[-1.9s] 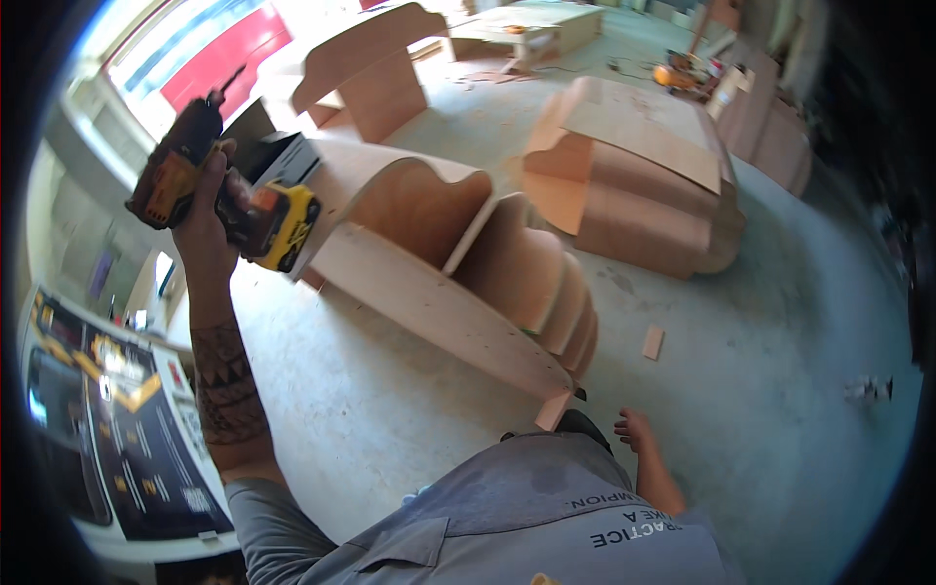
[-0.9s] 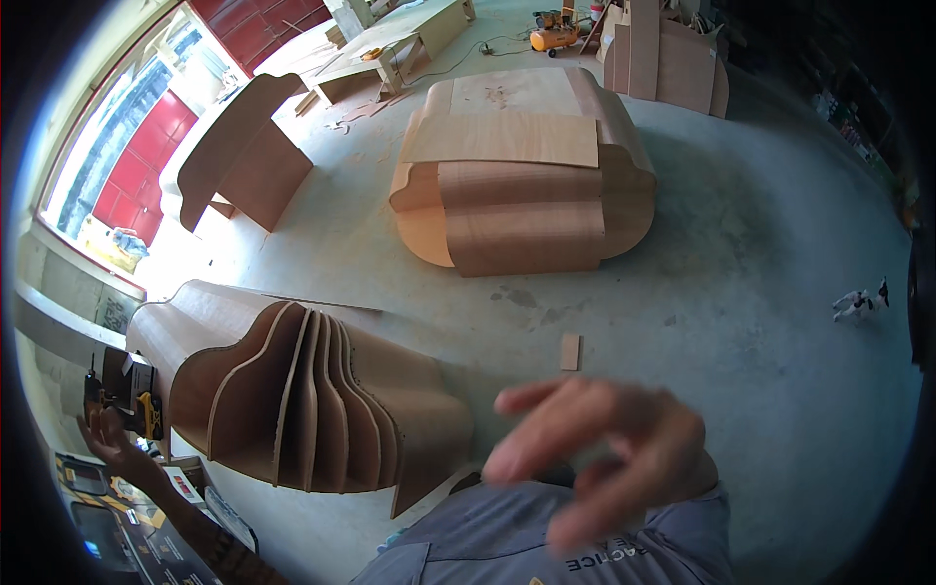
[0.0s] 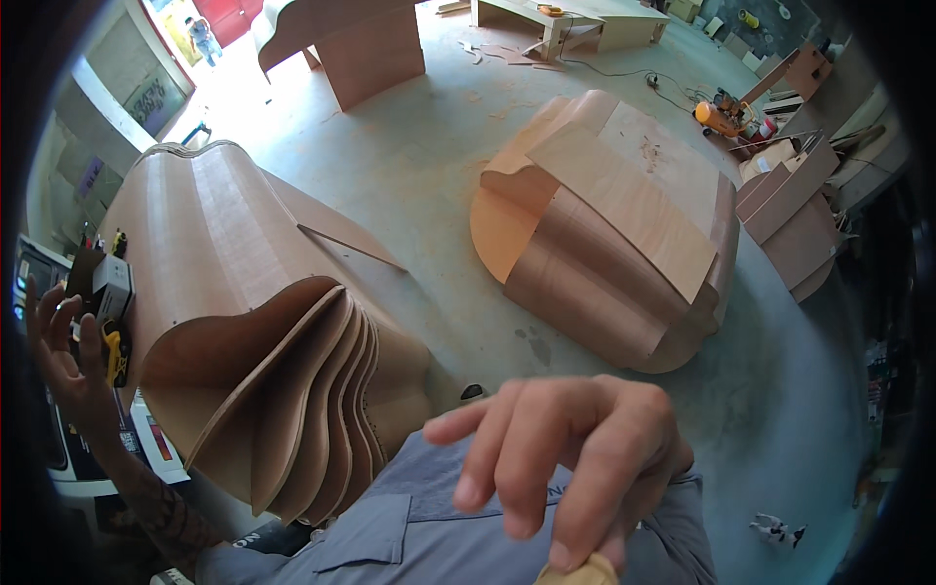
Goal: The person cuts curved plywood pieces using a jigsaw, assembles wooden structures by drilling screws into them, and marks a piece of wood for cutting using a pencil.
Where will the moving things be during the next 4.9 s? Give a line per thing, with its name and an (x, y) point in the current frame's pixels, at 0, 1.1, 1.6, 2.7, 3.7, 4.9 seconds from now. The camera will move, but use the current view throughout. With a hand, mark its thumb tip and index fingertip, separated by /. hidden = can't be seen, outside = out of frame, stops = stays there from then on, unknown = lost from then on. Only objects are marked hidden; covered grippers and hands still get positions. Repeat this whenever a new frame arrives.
left hand: (83, 319)/(45, 284) (210, 37)/(204, 2) (273, 121)/(267, 120) (366, 134)/(364, 140) (461, 37)/(460, 41) (580, 29)/(581, 30)
right hand: (625, 558)/(561, 554) (537, 197)/(537, 206) (513, 210)/(513, 221) (497, 132)/(499, 140) (513, 103)/(512, 110) (551, 77)/(546, 83)

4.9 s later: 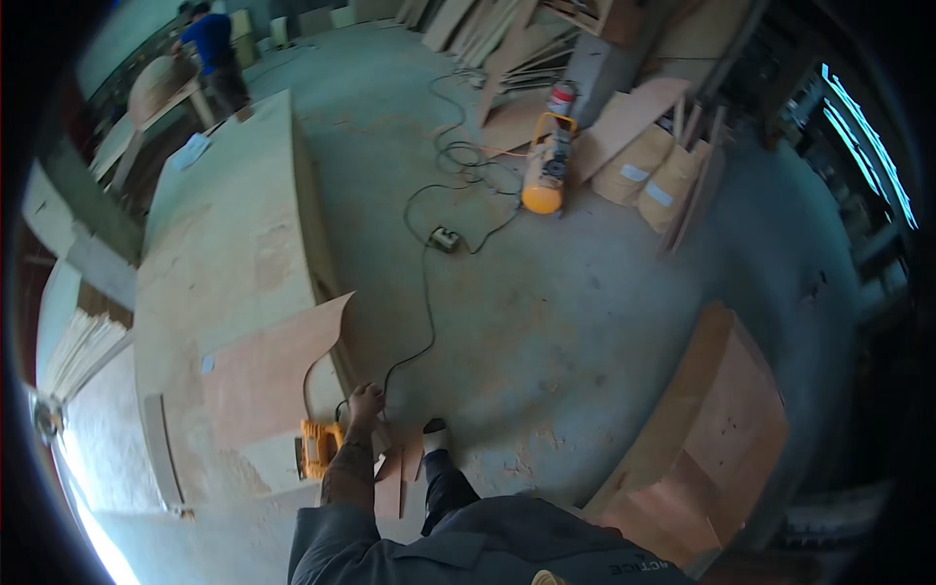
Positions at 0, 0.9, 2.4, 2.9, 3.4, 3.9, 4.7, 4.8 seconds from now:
plywood piece with curved cutout and white label: (268, 376) hidden (759, 538) (778, 573) hidden hidden outside outside
left hand: (378, 383)/(380, 381) (260, 281)/(267, 281) (681, 579)/(680, 577) outside outside outside stops
right hand: (589, 529)/(591, 533) (579, 532)/(574, 540) outside outside outside outside outside outside

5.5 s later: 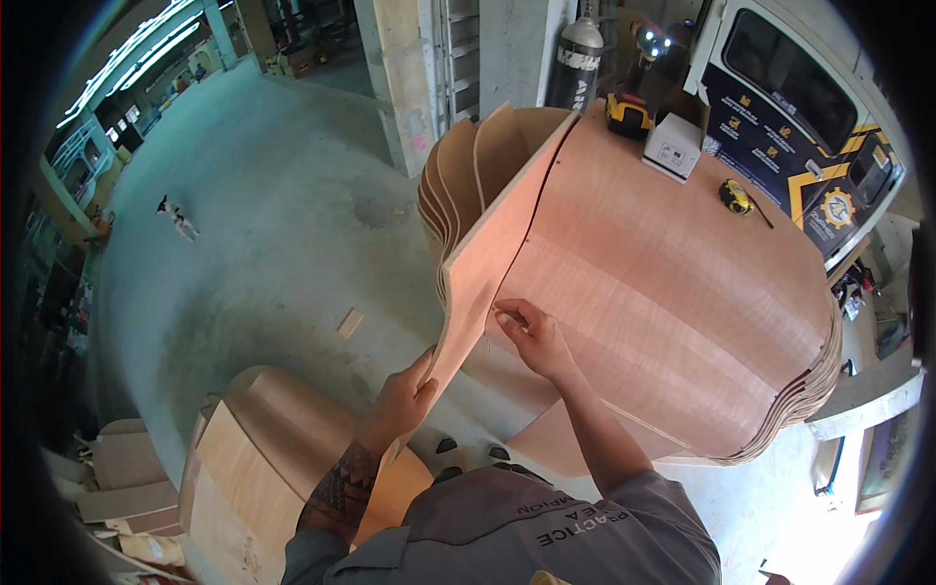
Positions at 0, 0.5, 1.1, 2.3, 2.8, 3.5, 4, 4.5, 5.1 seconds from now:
plywood piece with curved cutout and white label: (488, 256) (506, 241) (506, 244) (463, 276) (485, 263) (480, 267) (494, 231) (503, 236) (502, 235)
yellow pencil: hidden hidden hidden hidden (320, 388) (446, 202) (645, 206) (644, 227) (600, 124)
left hand: (433, 379)/(433, 345) (441, 380)/(442, 345) (443, 382)/(446, 343) (400, 483)/(397, 487) (309, 417)/(309, 423) (432, 252)/(441, 211) (468, 266)/(466, 265) (482, 273)/(480, 267) (481, 279)/(475, 282)
right hand: (504, 318)/(502, 307) (490, 317)/(486, 313) (524, 239)/(540, 220) (465, 294)/(470, 250) (476, 267)/(489, 212) (487, 226)/(481, 227) (643, 232)/(619, 236) (646, 252)/(627, 254) (611, 134)/(610, 131)

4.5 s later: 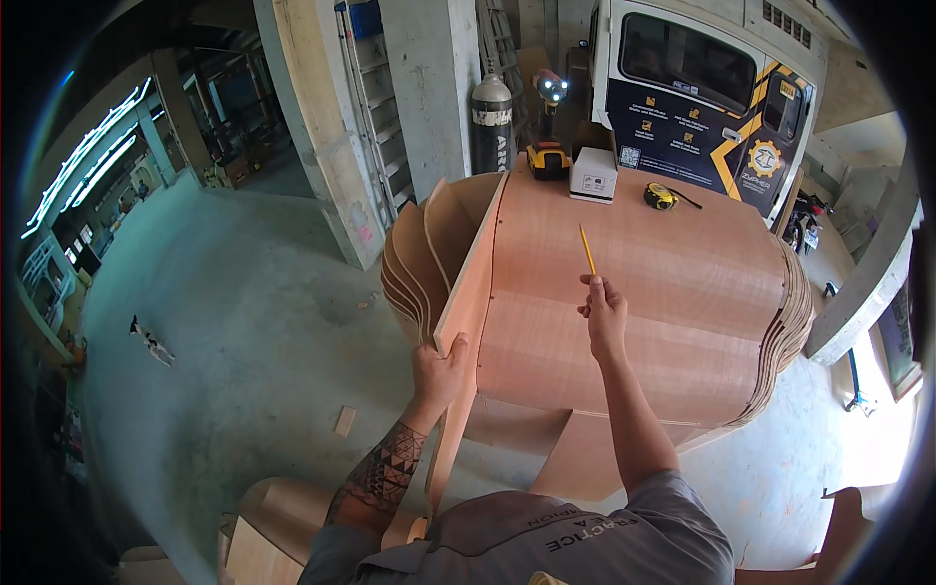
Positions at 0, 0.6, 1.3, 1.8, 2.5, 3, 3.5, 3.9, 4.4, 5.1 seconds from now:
plywood piece with curved cutout and white label: (469, 300) (469, 299) (470, 297) (476, 295) (465, 304) (465, 309) (466, 311) (466, 309) (463, 302) (348, 439)
yellow pencil: (588, 253) (527, 176) (524, 177) (541, 159) (499, 294) (487, 354) (488, 408) (484, 402) (516, 374) (526, 330)
left hand: (461, 337)/(457, 332) (462, 342)/(457, 347) (462, 342)/(458, 341) (457, 342)/(455, 340) (450, 343)/(445, 333) (451, 342)/(446, 331) (451, 340)/(449, 333) (454, 341)/(452, 336) (447, 337)/(445, 333) outside
right hand: (596, 274)/(581, 281) (538, 181)/(536, 179) (536, 175)/(532, 176) (531, 183)/(530, 187) (513, 320)/(509, 304) (501, 381)/(500, 362) (497, 428)/(498, 415) (491, 412)/(489, 414) (529, 392)/(522, 391) (500, 364)/(495, 362)

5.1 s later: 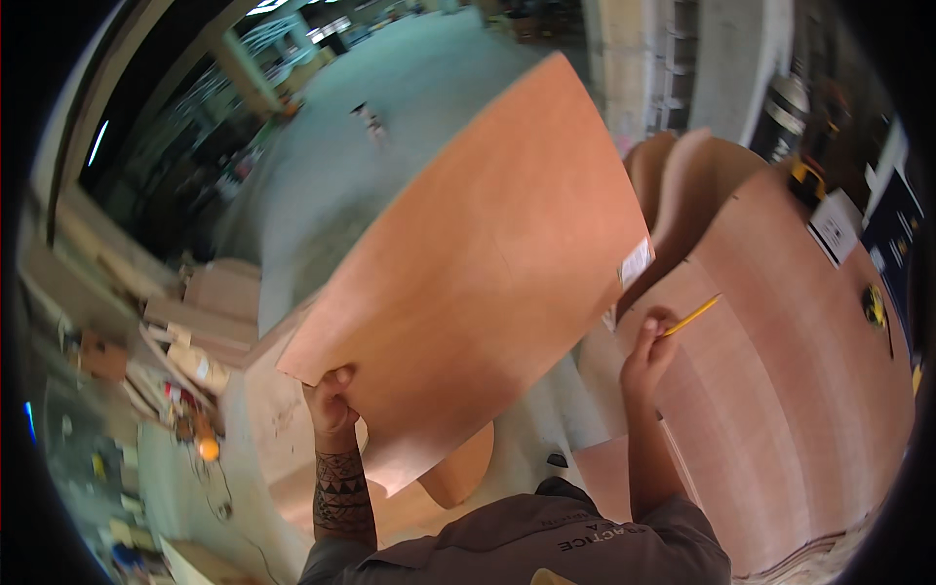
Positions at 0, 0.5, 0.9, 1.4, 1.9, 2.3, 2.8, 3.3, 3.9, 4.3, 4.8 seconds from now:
plywood piece with curved cutout and white label: (475, 271) (360, 544) (292, 534) (281, 548) outside outside (202, 534) (182, 524) (165, 520) (188, 552) outside
yellow pencil: (690, 316) (472, 416) (331, 469) (271, 488) outside outside hidden hidden hidden hidden hidden
left hand: (338, 378)/(329, 344) (298, 578)/(277, 567) outside outside outside outside outside outside outside outside outside
right hand: (647, 323)/(645, 318) (454, 442)/(452, 427) (317, 493)/(339, 476) (279, 512)/(293, 505) outside (236, 580)/(239, 572) (196, 511)/(202, 509) (170, 499)/(175, 498) (145, 492)/(152, 487) (156, 513)/(166, 512) (194, 570)/(200, 566)

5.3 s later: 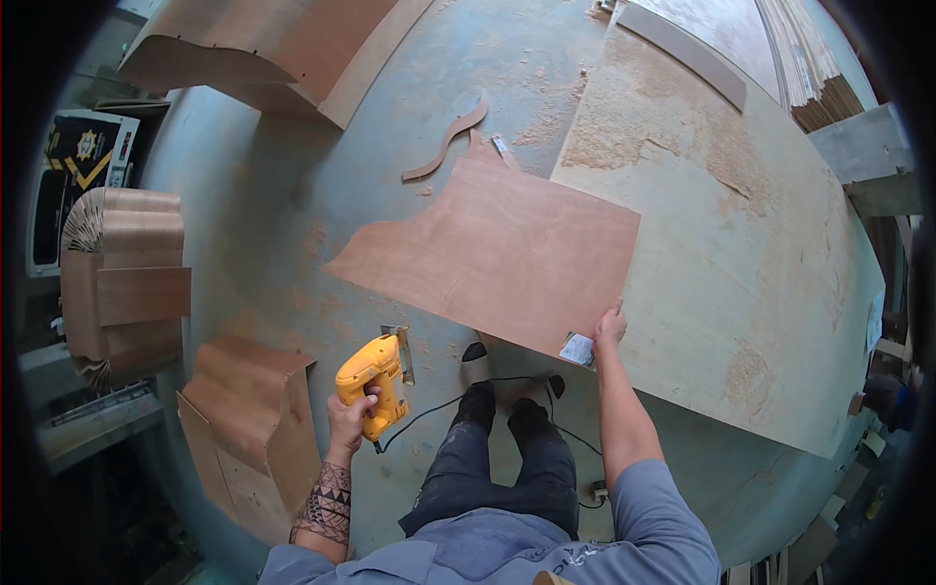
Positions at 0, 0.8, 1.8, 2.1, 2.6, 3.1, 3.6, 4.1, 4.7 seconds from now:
plywood piece with curved cutout and white label: (509, 252) (486, 271) hidden hidden (490, 275) (486, 277) (490, 274) (495, 272) (498, 271)
yellow corded jigsaw: (373, 380) (408, 353) (412, 333) (415, 326) (417, 316) (418, 304) (429, 289) (445, 280) (453, 275)
left hand: (372, 398)/(374, 386) (419, 397)/(408, 388) (420, 385)/(408, 378) (421, 380)/(409, 373) (421, 373)/(410, 363) (418, 364)/(407, 353) (413, 354)/(407, 339) (412, 345)/(407, 330) (411, 338)/(408, 322)
right hand: (621, 297)/(610, 309) (594, 283)/(630, 283) unknown

